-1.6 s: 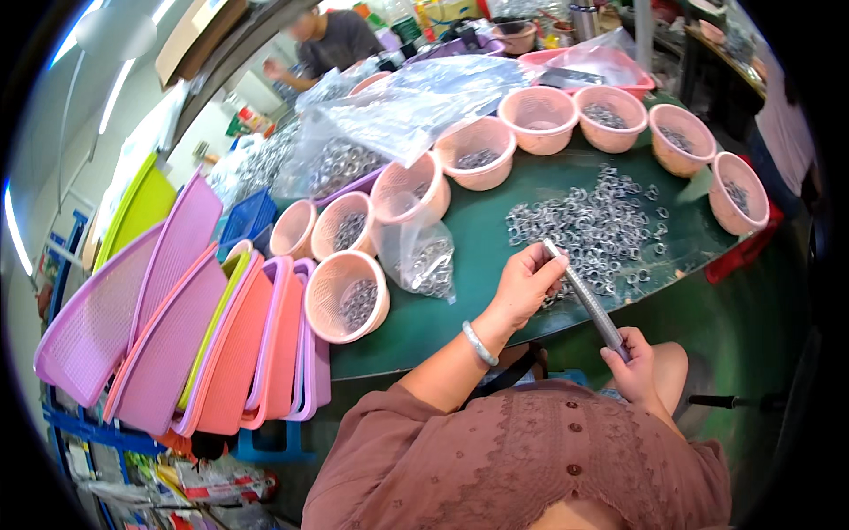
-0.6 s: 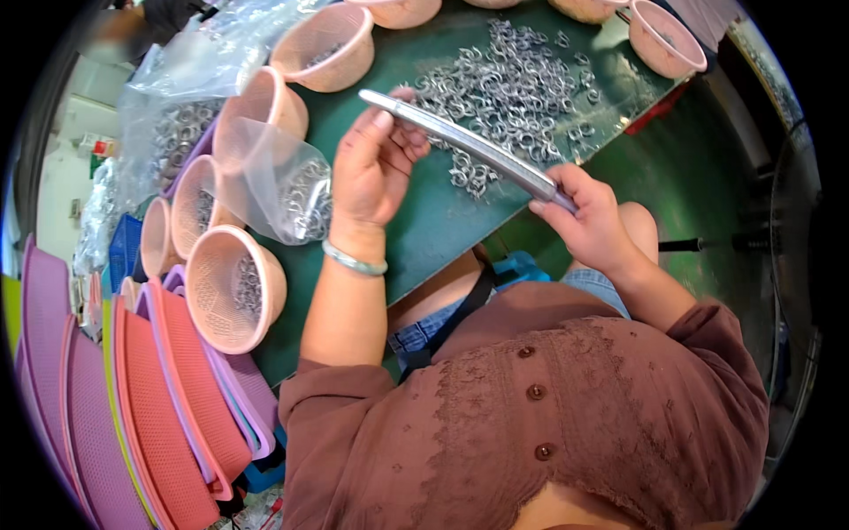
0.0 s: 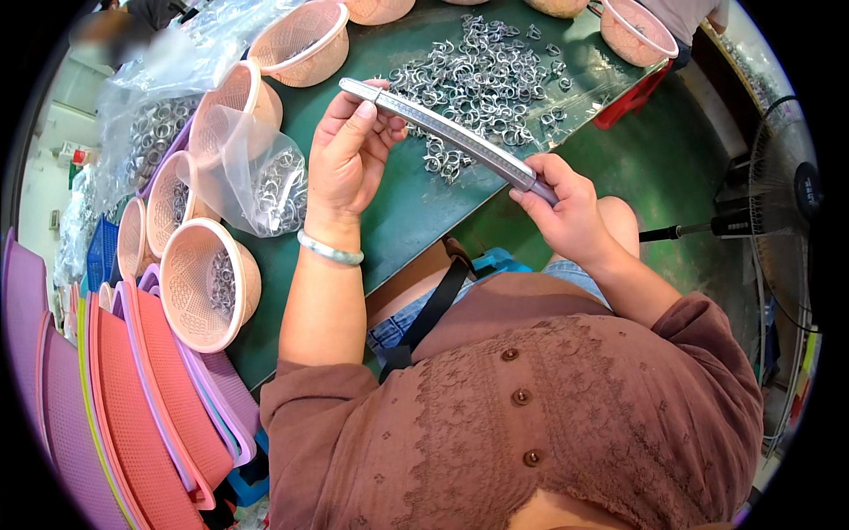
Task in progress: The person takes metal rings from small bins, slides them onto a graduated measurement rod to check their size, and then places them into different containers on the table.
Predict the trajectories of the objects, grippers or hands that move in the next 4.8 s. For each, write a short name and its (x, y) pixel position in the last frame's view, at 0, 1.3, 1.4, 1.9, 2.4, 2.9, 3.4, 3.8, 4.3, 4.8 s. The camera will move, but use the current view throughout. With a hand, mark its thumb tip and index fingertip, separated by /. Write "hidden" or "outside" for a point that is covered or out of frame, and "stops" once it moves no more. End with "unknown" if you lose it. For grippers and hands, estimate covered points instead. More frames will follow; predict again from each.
graduated metal ring sizing rod: (451, 134) (481, 151) (487, 140) (502, 122) (480, 149) (462, 158) (465, 160) (472, 166) (471, 163) (465, 159)
silver metal ring: (377, 95) (213, 110) hidden hidden hidden hidden hidden hidden hidden hidden
silver metal ring: hidden hidden hidden (373, 115) (359, 104) (392, 118) (396, 126) (409, 133) (408, 128) (395, 123)
left hand: (364, 106)/(381, 83) (217, 109)/(210, 98) (138, 141)/(121, 138) (381, 120)/(367, 108) (350, 109)/(363, 88) (385, 128)/(395, 101) (392, 141)/(400, 109) (400, 146)/(411, 115) (405, 137)/(413, 108) (394, 131)/(402, 110)
right hand: (519, 192)/(524, 174) (548, 218)/(547, 196) (554, 213)/(554, 192) (555, 200)/(556, 183) (543, 217)/(541, 200) (530, 218)/(530, 201) (534, 214)/(537, 195) (536, 219)/(539, 200) (527, 217)/(532, 200) (528, 218)/(529, 200)

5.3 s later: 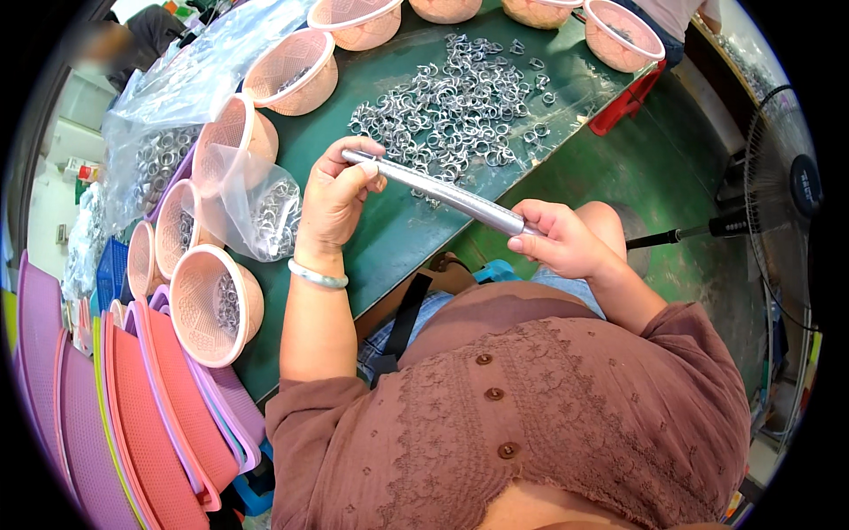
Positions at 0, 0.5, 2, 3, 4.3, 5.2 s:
graduated metal ring sizing rod: (442, 191) (449, 179) (448, 180) (458, 199) (507, 138) (457, 182)
silver metal ring: (373, 162) (342, 144) (385, 156) (378, 182) hidden hidden
left hand: (372, 164)/(376, 148) (327, 148)/(346, 131) (381, 168)/(388, 145) (371, 183)/(373, 169) (320, 207)/(318, 185) (326, 144)/(348, 128)
right hand: (511, 243)/(508, 236) (520, 232)/(522, 216) (511, 226)/(514, 206) (531, 244)/(529, 225) (547, 207)/(546, 196) (525, 237)/(523, 218)

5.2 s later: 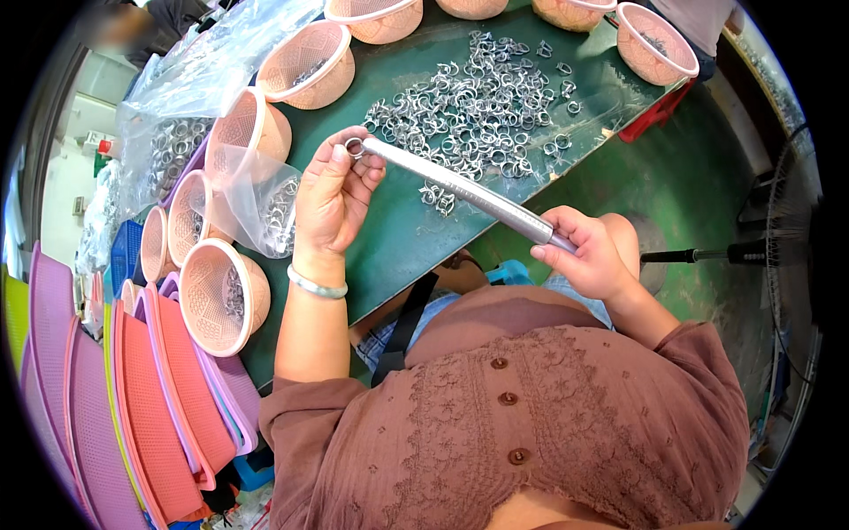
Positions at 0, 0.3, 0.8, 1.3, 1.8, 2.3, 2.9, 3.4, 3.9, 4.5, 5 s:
graduated metal ring sizing rod: (471, 191) (469, 200) (463, 205) (422, 255) (446, 259) (507, 154) (502, 181) (461, 205) (461, 203) (460, 202) (470, 200)
silver metal ring: (354, 147) (389, 165) (385, 180) (328, 244) (226, 269) hidden hidden hidden hidden hidden hidden
silver metal ring: hidden hidden hidden hidden hidden hidden (386, 171) (356, 163) (373, 168) (373, 167) (379, 164)
left hand: (336, 147)/(361, 131) (375, 167)/(390, 152) (378, 191)/(390, 166) (325, 255)/(323, 223) (216, 271)/(231, 249) (274, 265)/(257, 239) (384, 172)/(387, 155) (342, 166)/(359, 144) (367, 174)/(378, 152) (369, 176)/(375, 154) (372, 167)/(382, 155)
right hand: (535, 254)/(536, 234) (535, 254)/(537, 236) (531, 253)/(534, 233) (517, 288)/(513, 266) (542, 288)/(539, 268) (558, 240)/(556, 223) (551, 254)/(549, 238) (525, 266)/(527, 251) (524, 260)/(526, 241) (527, 255)/(530, 236) (536, 256)/(538, 238)

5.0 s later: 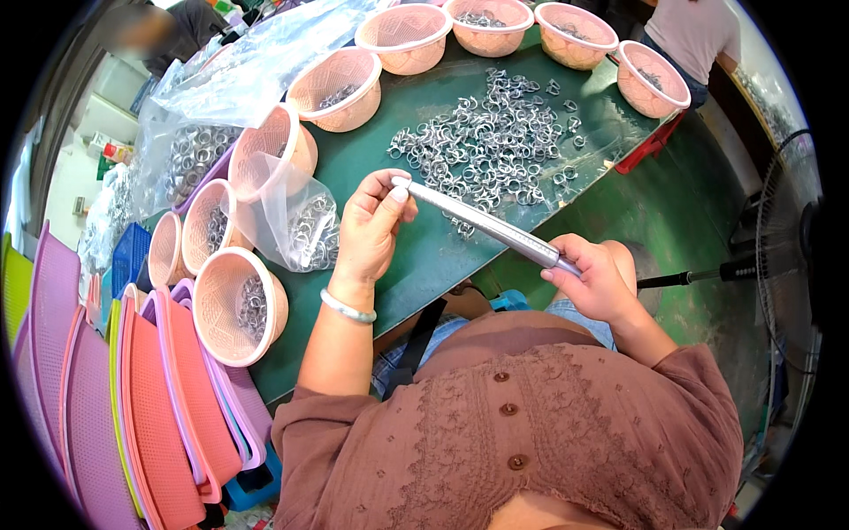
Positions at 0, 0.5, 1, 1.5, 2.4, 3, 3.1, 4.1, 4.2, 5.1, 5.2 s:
graduated metal ring sizing rod: (487, 224) (511, 240) (524, 224) (523, 226) (550, 201) (545, 202) (547, 202) (522, 212) (524, 212) (513, 226) (505, 221)
silver metal ring: (407, 187) (374, 185) (388, 194) (388, 208) hidden hidden hidden hidden hidden hidden hidden
left hand: (401, 189)/(410, 179) (362, 171)/(385, 173) (368, 187)/(405, 182) (376, 205)/(399, 195) (261, 187)/(251, 232) (464, 222)/(463, 199) (461, 219)/(462, 198) (431, 191)/(426, 191) (419, 180)/(423, 179) (429, 187)/(427, 163) (433, 183)/(431, 161)
right hand: (546, 276)/(549, 259) (567, 285)/(571, 271) (572, 281)/(574, 266) (571, 280)/(572, 266) (587, 262)/(587, 249) (584, 263)/(584, 251) (584, 265)/(585, 252) (565, 269)/(567, 259) (566, 269)/(567, 257) (560, 274)/(564, 257) (559, 274)/(564, 257)

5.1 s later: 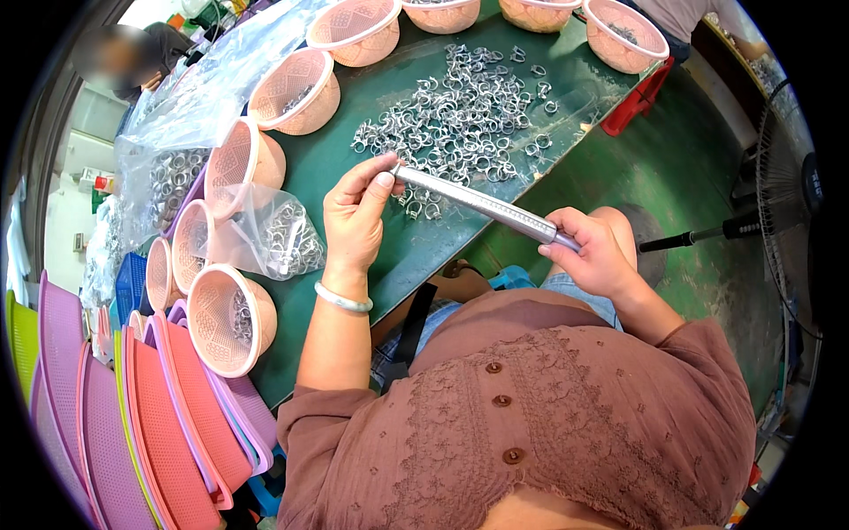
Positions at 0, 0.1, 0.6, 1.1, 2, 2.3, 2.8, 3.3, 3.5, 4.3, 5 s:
graduated metal ring sizing rod: (488, 205) (479, 200) (465, 204) (464, 208) (460, 220) (478, 176) (509, 175) (485, 198) (476, 212) (463, 223) (451, 221)
silver metal ring: (395, 168) (403, 174) (406, 185) (405, 190) (138, 233) hidden hidden hidden hidden hidden hidden
silver metal ring: hidden hidden hidden hidden hidden hidden (401, 190) (390, 191) (355, 173) (378, 198) (381, 206)
left hand: (391, 178)/(387, 154) (394, 173)/(391, 150) (401, 195)/(403, 168) (402, 203)/(404, 176) (143, 234)/(132, 229) (236, 213)/(220, 197) (389, 196)/(386, 192) (386, 199)/(384, 182) (356, 176)/(357, 160) (380, 208)/(382, 182) (383, 222)/(389, 195)
right hand: (544, 250)/(546, 232) (543, 250)/(546, 232) (533, 248)/(535, 230) (532, 251)/(534, 232) (529, 260)/(527, 242) (535, 242)/(533, 225) (555, 248)/(553, 230) (538, 260)/(536, 243) (534, 265)/(536, 249) (528, 265)/(530, 247) (520, 257)/(519, 241)

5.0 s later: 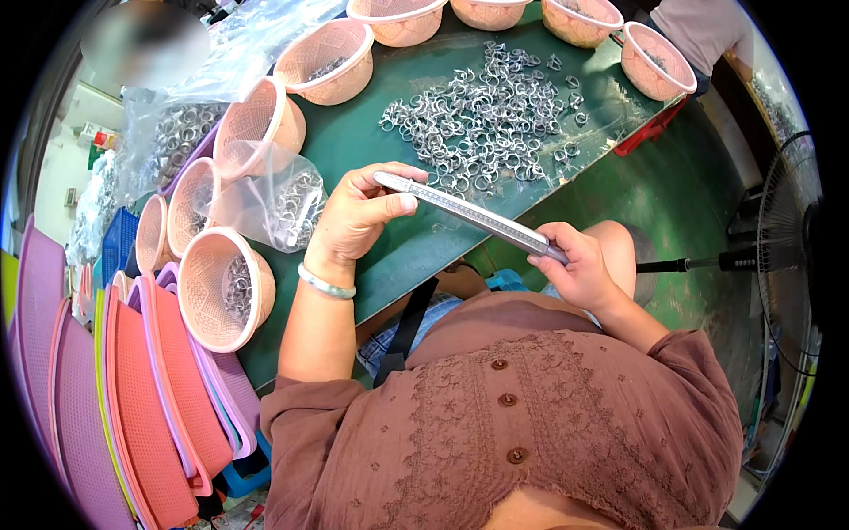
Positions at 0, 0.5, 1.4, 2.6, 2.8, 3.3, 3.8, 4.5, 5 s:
graduated metal ring sizing rod: (472, 213) (474, 215) (527, 165) (481, 204) (476, 208) (478, 212) (487, 215) (512, 181) (480, 215)
silver metal ring: hidden hidden hidden (424, 172) (420, 180) (423, 189) (268, 162) hidden hidden
silver metal ring: hidden hidden hidden hidden hidden hidden hidden (434, 194) (382, 167)
left hand: (410, 203)/(419, 177) (416, 208)/(422, 181) (173, 175)/(145, 161) (415, 181)/(427, 160) (412, 187)/(424, 165) (416, 198)/(426, 176) (268, 172)/(267, 152) (437, 200)/(426, 186) (371, 176)/(377, 159)
right hand: (536, 259)/(538, 242) (540, 261)/(543, 244) (569, 244)/(572, 224) (541, 261)/(544, 244) (541, 260)/(546, 243) (542, 261)/(546, 244) (552, 264)/(554, 247) (561, 248)/(566, 232) (541, 265)/(545, 248)

